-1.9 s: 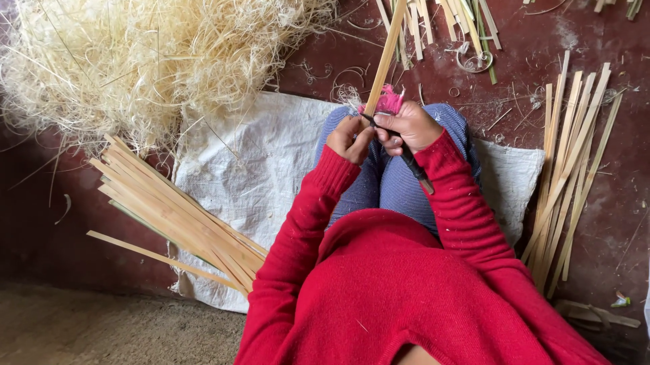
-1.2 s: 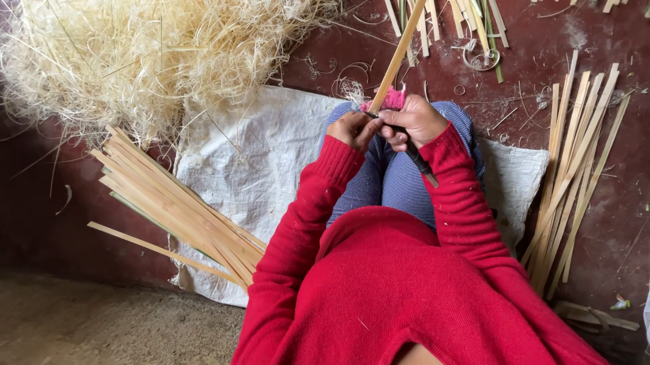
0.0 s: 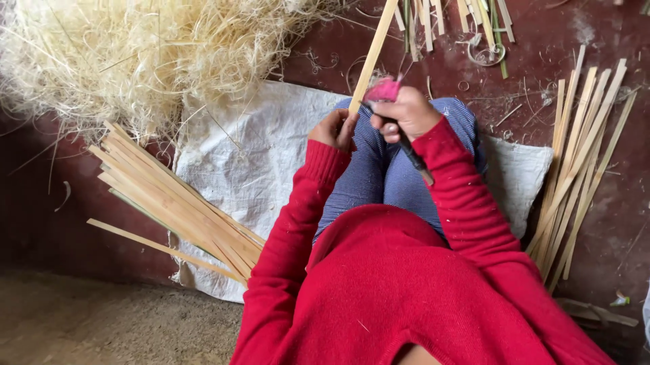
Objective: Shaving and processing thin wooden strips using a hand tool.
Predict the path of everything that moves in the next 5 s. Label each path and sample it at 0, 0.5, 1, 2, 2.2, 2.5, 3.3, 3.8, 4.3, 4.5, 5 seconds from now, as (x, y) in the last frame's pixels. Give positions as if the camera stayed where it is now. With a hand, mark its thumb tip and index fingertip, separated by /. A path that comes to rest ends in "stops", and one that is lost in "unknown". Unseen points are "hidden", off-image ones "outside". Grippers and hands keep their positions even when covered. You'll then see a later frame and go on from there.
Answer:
long flat bamboo strip: (367, 71) (376, 72) (390, 93) (395, 102) (379, 86) (379, 75) (380, 102) (371, 86) (376, 93) (370, 78) (380, 93)
black-handled knife: (402, 141) (401, 139) (456, 75) (478, 68) (442, 88) (401, 134) (462, 60) (408, 130) (421, 111) (404, 133) (434, 99)
left hand: (358, 117)/(356, 123) (356, 113)/(358, 124) (358, 146)/(358, 156) (357, 160)/(356, 170) (354, 140)/(356, 150) (359, 119)/(359, 127) (345, 168)/(349, 178) (350, 135)/(355, 146) (356, 140)/(356, 147) (354, 124)/(356, 132) (357, 142)/(359, 151)
right hand: (371, 104)/(371, 101) (365, 107)/(370, 108) (439, 27)/(432, 19) (456, 16)/(455, 13) (425, 42)/(421, 41) (364, 106)/(360, 99) (446, 14)/(448, 18) (380, 93)/(379, 93) (393, 75)/(382, 71) (369, 99)/(371, 100) (408, 52)/(413, 59)

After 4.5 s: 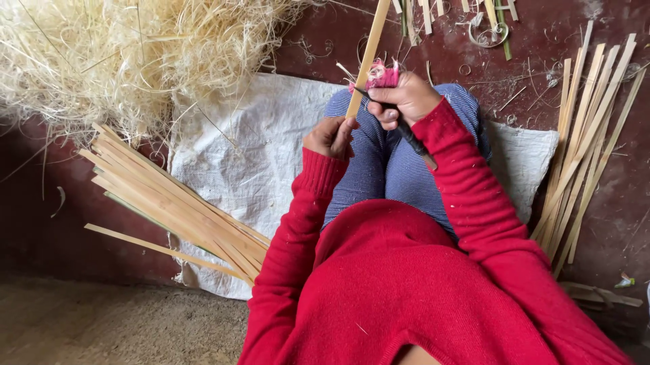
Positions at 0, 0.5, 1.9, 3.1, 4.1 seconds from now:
long flat bamboo strip: (365, 69) (376, 84) (366, 77) (352, 115) (337, 177)
black-handled knife: (402, 126) (433, 88) (406, 136) (400, 129) (449, 92)
left hand: (350, 118)/(353, 126) (353, 136)/(356, 146) (352, 126)/(351, 136) (345, 137)/(344, 146) (321, 202)/(322, 211)
right hand: (364, 92)/(367, 92) (404, 39)/(410, 46) (375, 98)/(376, 107) (361, 103)/(353, 89) (426, 58)/(420, 53)

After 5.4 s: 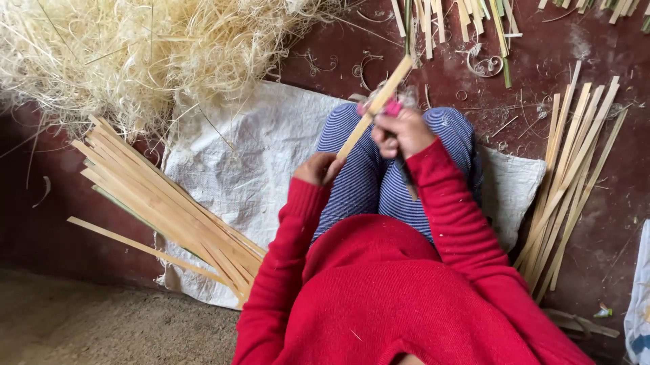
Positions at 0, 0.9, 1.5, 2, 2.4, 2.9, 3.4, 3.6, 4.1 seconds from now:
long flat bamboo strip: (346, 149) (349, 153) (342, 149) (348, 157) (321, 185) (202, 150) (413, 100) (415, 97) (425, 100)
black-handled knife: (400, 157) (417, 128) (401, 154) (414, 137) (469, 108) (423, 150) (469, 140) (466, 142) (438, 151)
left hand: (346, 161)/(339, 164) (345, 165)/(343, 172) (339, 160)/(334, 168) (347, 170)/(340, 175) (315, 194)/(307, 205) (221, 131)/(220, 123) (257, 122)/(260, 108) (262, 125)/(255, 107) (232, 132)/(220, 121)
right hand: (374, 113)/(377, 124) (391, 91)/(393, 92) (374, 112)/(378, 117) (388, 102)/(382, 94) (455, 71)/(457, 66) (422, 99)/(425, 113) (479, 88)/(481, 99) (477, 90)/(479, 101) (443, 96)/(441, 117)

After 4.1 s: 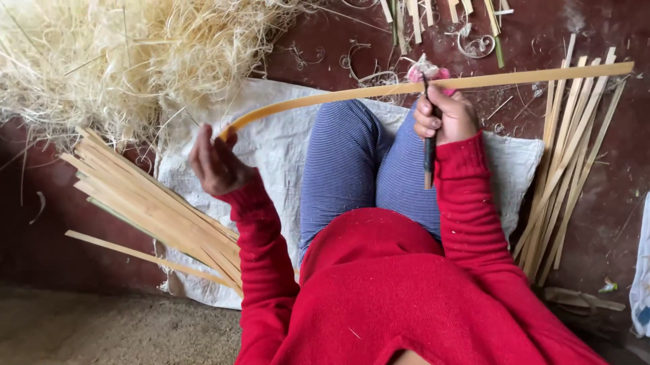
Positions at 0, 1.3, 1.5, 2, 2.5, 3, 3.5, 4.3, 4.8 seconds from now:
long flat bamboo strip: (411, 88) (364, 118) (351, 131) (350, 131) (342, 165) (369, 158) (356, 198) (385, 185) (376, 197)
black-handled knife: (429, 140) (420, 148) (424, 137) (403, 143) (423, 121) (425, 141) (441, 185) (436, 185) (455, 183)
handful of curly shavings: (475, 44) (475, 44) (475, 44) (475, 44) (475, 44) (475, 44) (475, 44) (463, 47) (197, 5)
left hand: (216, 137)/(202, 126) (364, 124)/(354, 129) (357, 139)/(345, 144) (351, 138)/(345, 150) (335, 175)/(335, 185) (362, 157)/(360, 163) (334, 75)/(341, 58) (432, 96)/(463, 79) (243, 28)/(263, 12)
right hand: (430, 82)/(429, 105) (412, 104)/(407, 115) (416, 90)/(413, 98) (373, 107)/(377, 115) (411, 85)/(408, 80) (429, 90)/(409, 87) (455, 140)/(418, 161) (461, 147)/(413, 131) (478, 154)/(444, 148)

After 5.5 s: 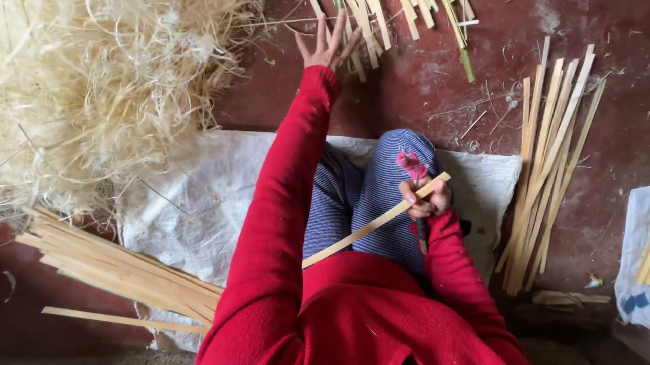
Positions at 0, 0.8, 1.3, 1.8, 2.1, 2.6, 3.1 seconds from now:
long flat bamboo strip: (345, 241) (351, 244) (356, 234) (357, 235) (356, 236) (355, 238) (350, 218)
narrow pale bamboo strip: (316, 8) (316, 8) (271, 34) (269, 47) stops
left hand: (315, 70)/(360, 31) (269, 116)/(278, 98) (282, 77)/(295, 62) (308, 78)/(322, 57) (285, 59)/(289, 33) (243, 113)/(259, 100) (283, 145)/(286, 116)
right hand: (441, 183)/(413, 201) (443, 187)/(410, 186) (447, 178)/(418, 198) (448, 178)/(420, 198) (449, 178)/(420, 198) (447, 184)/(411, 176) (455, 158)/(417, 176)

